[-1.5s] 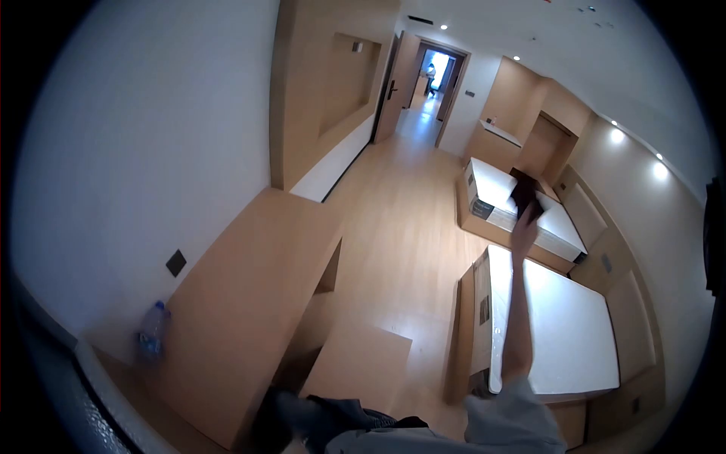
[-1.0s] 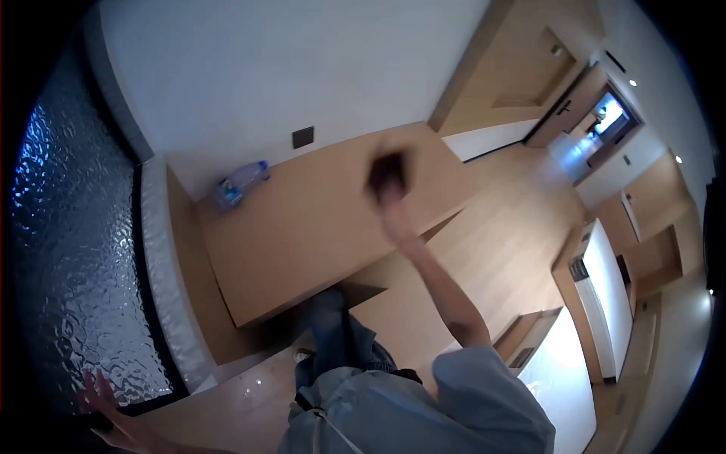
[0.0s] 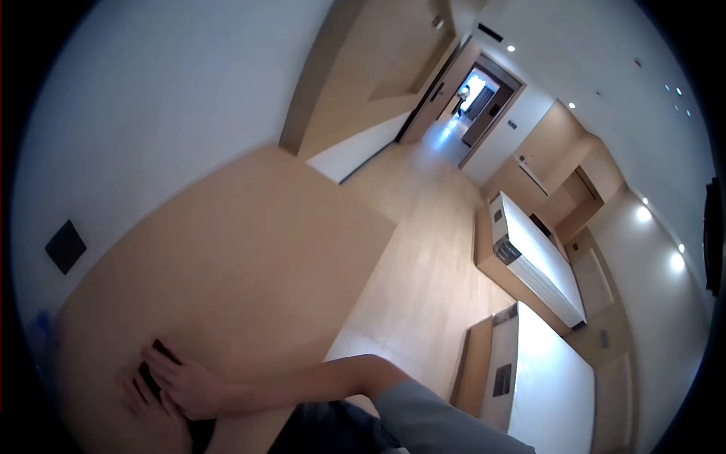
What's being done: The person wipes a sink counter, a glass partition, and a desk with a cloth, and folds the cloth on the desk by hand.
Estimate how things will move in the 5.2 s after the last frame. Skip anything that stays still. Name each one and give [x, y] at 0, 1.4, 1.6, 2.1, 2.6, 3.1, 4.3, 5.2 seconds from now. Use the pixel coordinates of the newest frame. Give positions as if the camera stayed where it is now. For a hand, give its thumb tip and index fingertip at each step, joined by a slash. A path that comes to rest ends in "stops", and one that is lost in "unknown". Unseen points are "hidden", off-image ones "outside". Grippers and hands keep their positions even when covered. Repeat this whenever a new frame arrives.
dark brown cloth: [170, 386] [125, 299] [118, 285] [167, 365] [219, 420] [123, 331] [214, 432] [220, 453]
left hand: [162, 392]/[133, 371] [131, 303]/[107, 294] [123, 289]/[102, 281] [180, 377]/[146, 364] [245, 434]/[197, 422] [124, 343]/[104, 327] outside [167, 447]/[149, 437]
right hand: [167, 397]/[149, 365] [133, 305]/[120, 274] [125, 290]/[115, 263] [191, 390]/[167, 351] [240, 440]/[204, 400] [130, 348]/[120, 313] [286, 443]/[251, 431] [210, 388]/[201, 381]

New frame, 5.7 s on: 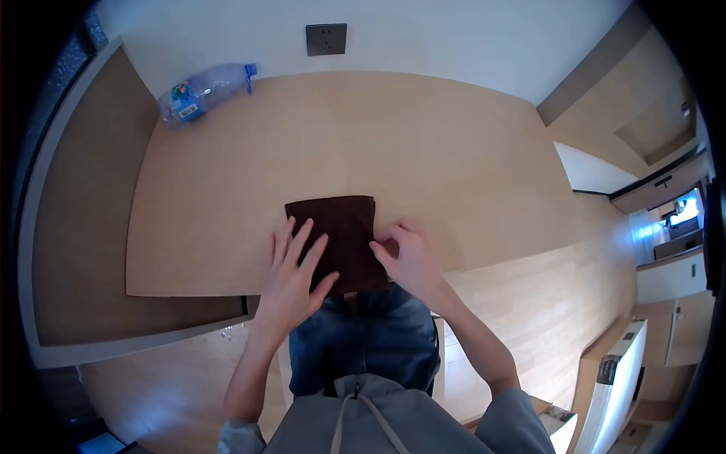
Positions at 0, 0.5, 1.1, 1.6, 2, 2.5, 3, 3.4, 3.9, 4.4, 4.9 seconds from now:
dark brown cloth: [338, 243] [336, 244] [339, 254] [343, 248] [342, 250] [338, 255] [331, 258] [346, 145] [348, 232] stops
left hand: [327, 272]/[323, 239] [316, 294]/[319, 284] [311, 297]/[315, 288] [342, 266]/[336, 222] [346, 276]/[335, 223] [338, 280]/[328, 232] [295, 224]/[289, 212] [284, 195]/[285, 182] [317, 288]/[318, 278] [309, 194]/[308, 189] [301, 202]/[305, 191]
right hand: [378, 242]/[385, 241] [383, 268]/[392, 271] [372, 295]/[381, 299] [377, 253]/[377, 240] [365, 251]/[372, 227] [365, 258]/[375, 217] [367, 231]/[370, 219] [409, 183]/[406, 172] [398, 273]/[393, 261] [350, 192]/[354, 172] [329, 196]/[328, 183]

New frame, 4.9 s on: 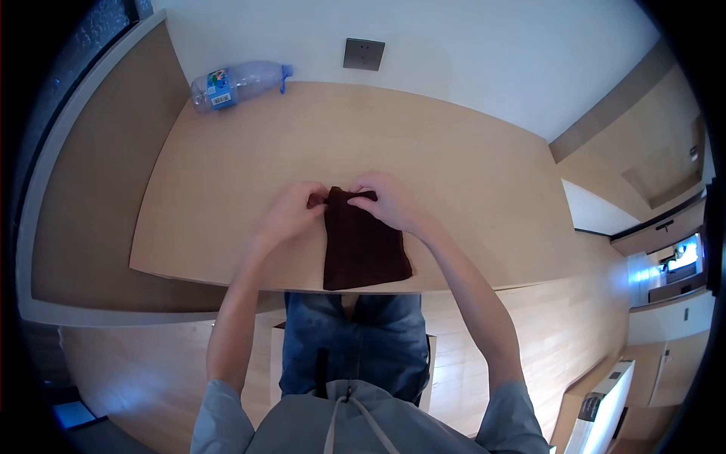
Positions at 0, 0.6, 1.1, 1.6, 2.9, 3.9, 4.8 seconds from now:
dark brown cloth: [361, 241] [352, 183] [350, 238] [351, 239] [360, 248] [368, 272] [369, 247]
left hand: [322, 206]/[326, 196] [253, 201]/[248, 188] [252, 234]/[242, 227] [278, 219]/[271, 205] [281, 213]/[264, 214] [268, 347]/[266, 340] [275, 208]/[271, 207]
right hand: [350, 204]/[351, 192] [449, 196]/[446, 188] [451, 224]/[451, 224] [416, 202]/[427, 197] [440, 214]/[444, 213] [472, 321]/[468, 305] [451, 209]/[451, 212]

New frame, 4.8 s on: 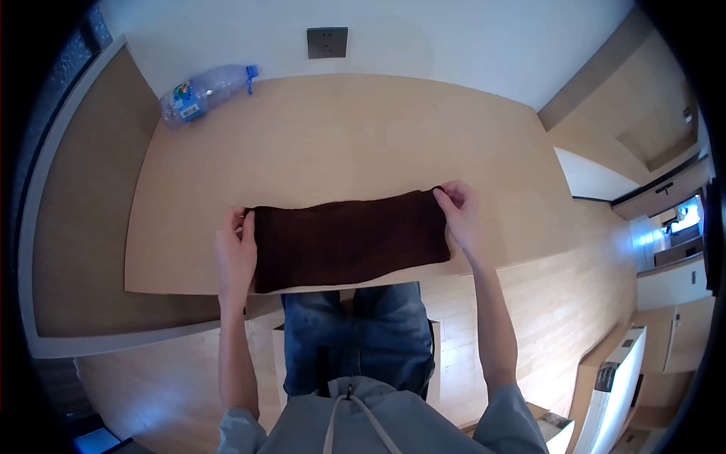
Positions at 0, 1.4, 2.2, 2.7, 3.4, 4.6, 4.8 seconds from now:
dark brown cloth: [351, 241] [351, 273] [350, 242] [349, 241] [345, 197] [346, 215] [344, 216]
left hand: [250, 213]/[247, 212] [245, 336]/[240, 331] [265, 224]/[258, 217] [270, 228]/[266, 215] [260, 236]/[255, 228] [277, 205]/[264, 180] [262, 194]/[257, 181]
right hand: [434, 190]/[436, 193] [477, 305]/[480, 295] [420, 198]/[426, 192] [418, 199]/[418, 190] [452, 200]/[448, 194] [404, 191]/[415, 167] [411, 186]/[418, 170]

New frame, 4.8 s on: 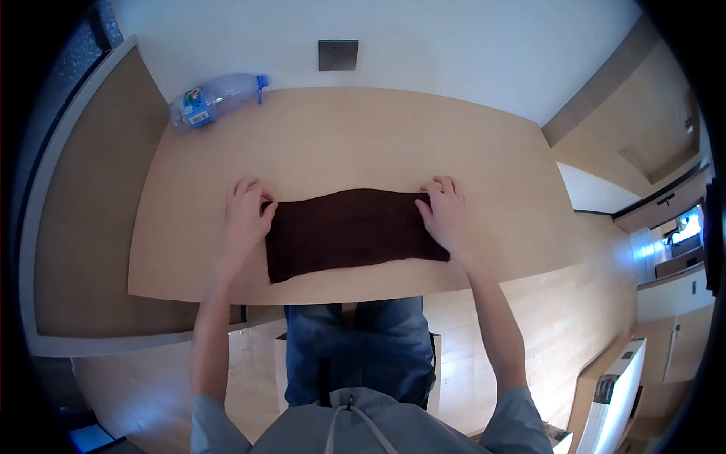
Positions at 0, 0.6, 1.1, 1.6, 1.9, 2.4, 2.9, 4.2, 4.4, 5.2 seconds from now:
dark brown cloth: [352, 230] [356, 226] [358, 212] [359, 224] [355, 224] [352, 231] [358, 232] [360, 254] stops
left hand: [271, 206]/[266, 192] [264, 198]/[261, 194] [256, 238]/[263, 228] [315, 229]/[310, 197] [315, 235]/[302, 195] [294, 231]/[273, 194] [279, 277]/[276, 252] [263, 215]/[266, 202] [296, 242]/[295, 217] [326, 271]/[311, 230]
right hand: [418, 202]/[425, 187] [434, 199]/[438, 191] [463, 224]/[458, 219] [412, 214]/[406, 192] [401, 219]/[401, 189] [406, 228]/[407, 196] [438, 261]/[435, 240] [458, 223]/[455, 214] [422, 258]/[418, 239] [342, 220]/[344, 213]

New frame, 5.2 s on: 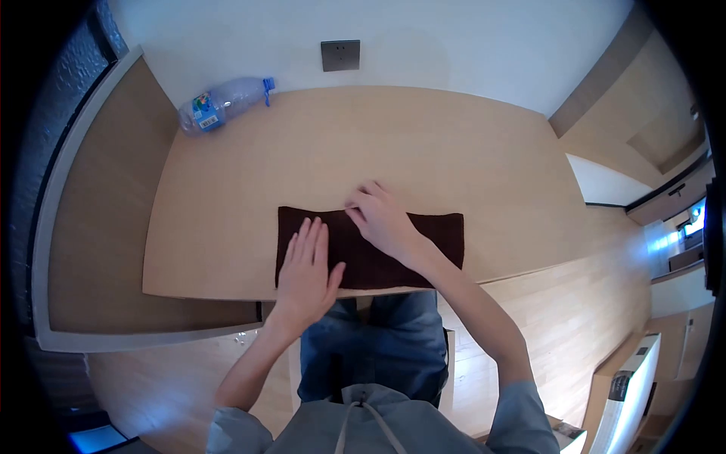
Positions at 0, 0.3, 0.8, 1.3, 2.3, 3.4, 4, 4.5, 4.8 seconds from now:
dark brown cloth: [370, 252] [368, 253] [366, 251] [364, 249] [364, 249] [365, 248] [366, 249] [370, 244] [369, 236]
left hand: [336, 265]/[320, 226] [340, 276]/[322, 234] [338, 275]/[321, 233] [336, 272]/[318, 233] [422, 270]/[420, 234] [431, 275]/[434, 240] [432, 276]/[440, 242] [365, 235]/[357, 208] [348, 235]/[346, 199]
right hand: [350, 215]/[353, 208] [325, 217]/[328, 212] [316, 210]/[321, 206] [314, 196]/[315, 193] [416, 215]/[419, 213] [391, 203]/[408, 178] [386, 203]/[401, 169] [388, 220]/[383, 192] [363, 243]/[365, 209]

